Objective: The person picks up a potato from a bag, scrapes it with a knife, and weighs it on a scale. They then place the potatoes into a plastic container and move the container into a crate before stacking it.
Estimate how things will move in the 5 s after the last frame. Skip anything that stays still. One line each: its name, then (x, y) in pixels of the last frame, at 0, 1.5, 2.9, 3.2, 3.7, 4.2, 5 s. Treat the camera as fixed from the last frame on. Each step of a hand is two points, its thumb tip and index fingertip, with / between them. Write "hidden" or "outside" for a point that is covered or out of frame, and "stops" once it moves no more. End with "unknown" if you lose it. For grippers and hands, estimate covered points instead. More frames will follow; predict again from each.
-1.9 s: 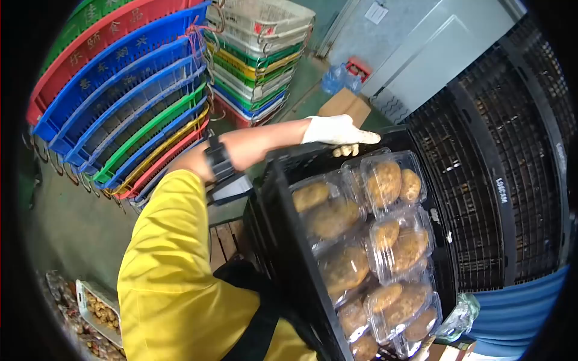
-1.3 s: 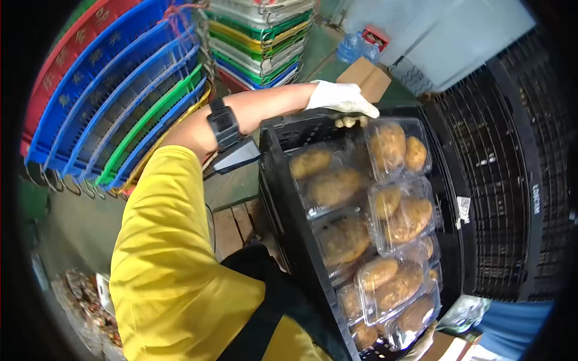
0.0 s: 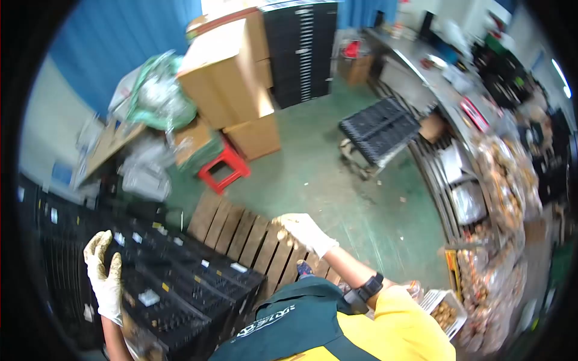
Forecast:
left hand: (115, 261)/(107, 239) (352, 125)/(351, 138) (417, 117)/(420, 119) (383, 117)/(384, 120) (385, 118)/(383, 114) (380, 92)/(374, 95) (392, 137)/(390, 136)
right hand: (282, 222)/(275, 224) (419, 161)/(413, 163) (442, 117)/(440, 118) (422, 115)/(420, 118) (398, 117)/(397, 119) (388, 117)/(387, 115) (396, 128)/(396, 127)

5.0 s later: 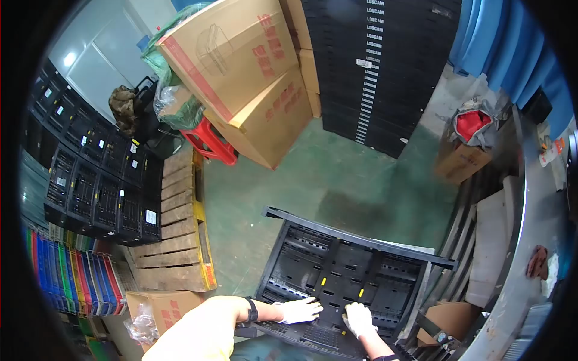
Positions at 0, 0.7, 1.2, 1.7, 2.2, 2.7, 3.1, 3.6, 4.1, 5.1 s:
black folding crate: (345, 284) (349, 278) (345, 292) (375, 312) stops
left hand: (309, 318)/(315, 314) (314, 318)/(313, 314) (261, 296)/(261, 286) (364, 355)/(367, 352) outside unknown
right hand: (345, 317)/(349, 314) (352, 323)/(358, 324) (406, 342)/(409, 346) unknown

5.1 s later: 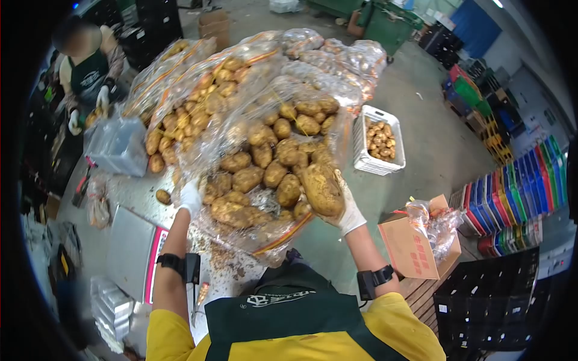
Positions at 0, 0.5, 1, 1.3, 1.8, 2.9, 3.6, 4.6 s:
large oblong potato: (322, 190) (364, 130) (261, 134) (256, 131) (300, 122) (196, 227) (195, 228) (197, 218)
left hand: (203, 185)/(199, 178) (207, 182)/(200, 175) (205, 167)/(187, 151) (202, 168)/(186, 153) (160, 206)/(162, 210) (213, 246)/(168, 233) (209, 246)/(167, 240) (209, 242)/(170, 222)
right hand: (342, 168)/(312, 173) (369, 119)/(356, 119) (262, 153)/(265, 133) (247, 148)/(254, 119) (319, 111)/(298, 118) (201, 200)/(197, 200) (207, 219)/(198, 206) (212, 224)/(193, 185)

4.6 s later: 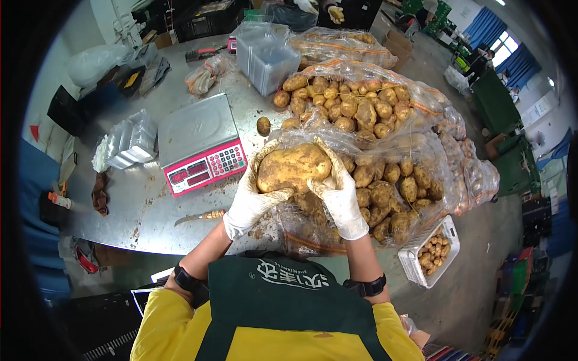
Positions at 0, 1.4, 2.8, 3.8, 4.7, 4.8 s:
large oblong potato: (294, 168) (290, 172) (300, 177) (290, 183) (281, 188) (282, 188)
left hand: (292, 193)/(275, 147) (293, 198)/(272, 154) (280, 188)/(280, 155) (282, 209)/(273, 166) (281, 214)/(264, 168) (281, 214)/(264, 168)
right hand: (306, 184)/(321, 145) (303, 182)/(318, 151) (315, 180)/(327, 158) (302, 192)/(313, 160) (316, 189)/(297, 164) (312, 190)/(298, 163)

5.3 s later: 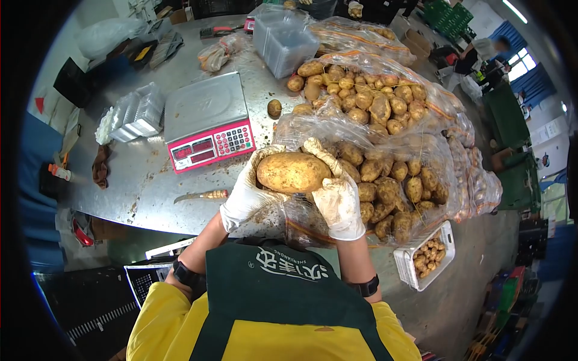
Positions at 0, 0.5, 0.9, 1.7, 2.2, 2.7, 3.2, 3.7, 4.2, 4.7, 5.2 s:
large oblong potato: (293, 172) (289, 171) (277, 171) (277, 182) (275, 168) (256, 158) (249, 159) (242, 145) (230, 113) (217, 105) (221, 105)
clear plastic clamshell container: hidden hidden hidden hidden hidden hidden hidden (139, 124) (220, 111) (209, 104) (220, 99)
left hand: (291, 200)/(277, 151) (285, 183)/(259, 137) (270, 194)/(259, 140) (250, 173)/(255, 153) (245, 164)/(252, 155) (145, 105)/(146, 104) (134, 130)/(133, 132) (114, 112)/(120, 106) (207, 139)/(206, 135) (186, 124)/(184, 115) (113, 158)/(111, 154)
right hand: (326, 180)/(315, 151) (322, 182)/(312, 150) (279, 200)/(302, 153) (257, 219)/(276, 170) (269, 186)/(263, 164) (248, 167)/(252, 157) (240, 164)/(249, 155) (233, 150)/(241, 144) (221, 126)/(240, 100) (223, 101)/(225, 82) (287, 130)/(288, 128)

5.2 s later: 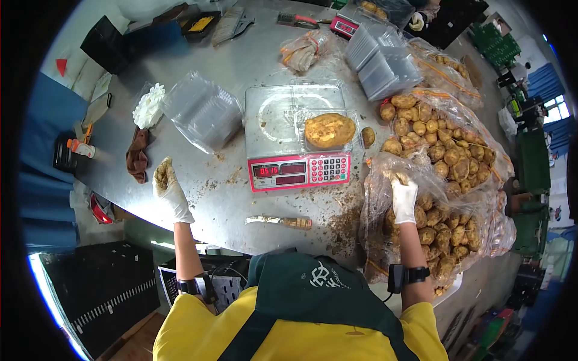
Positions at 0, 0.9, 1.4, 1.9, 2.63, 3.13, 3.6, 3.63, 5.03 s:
large oblong potato: (329, 130) (329, 130) (329, 132) (298, 140) (174, 299) hidden hidden hidden hidden
clear plastic clamshell container: (321, 117) (325, 132) (326, 137) (299, 140) (181, 297) hidden hidden hidden hidden
left hand: (170, 166)/(168, 161) (312, 119)/(307, 102) (297, 152)/(292, 145) (252, 163)/(265, 155) (174, 306)/(172, 308) (177, 275)/(178, 270) unknown
right hand: (392, 178)/(391, 175) (367, 148)/(362, 142) (362, 156)/(360, 155) (324, 181)/(333, 174) (283, 210)/(280, 208) (276, 224)/(270, 219) unknown

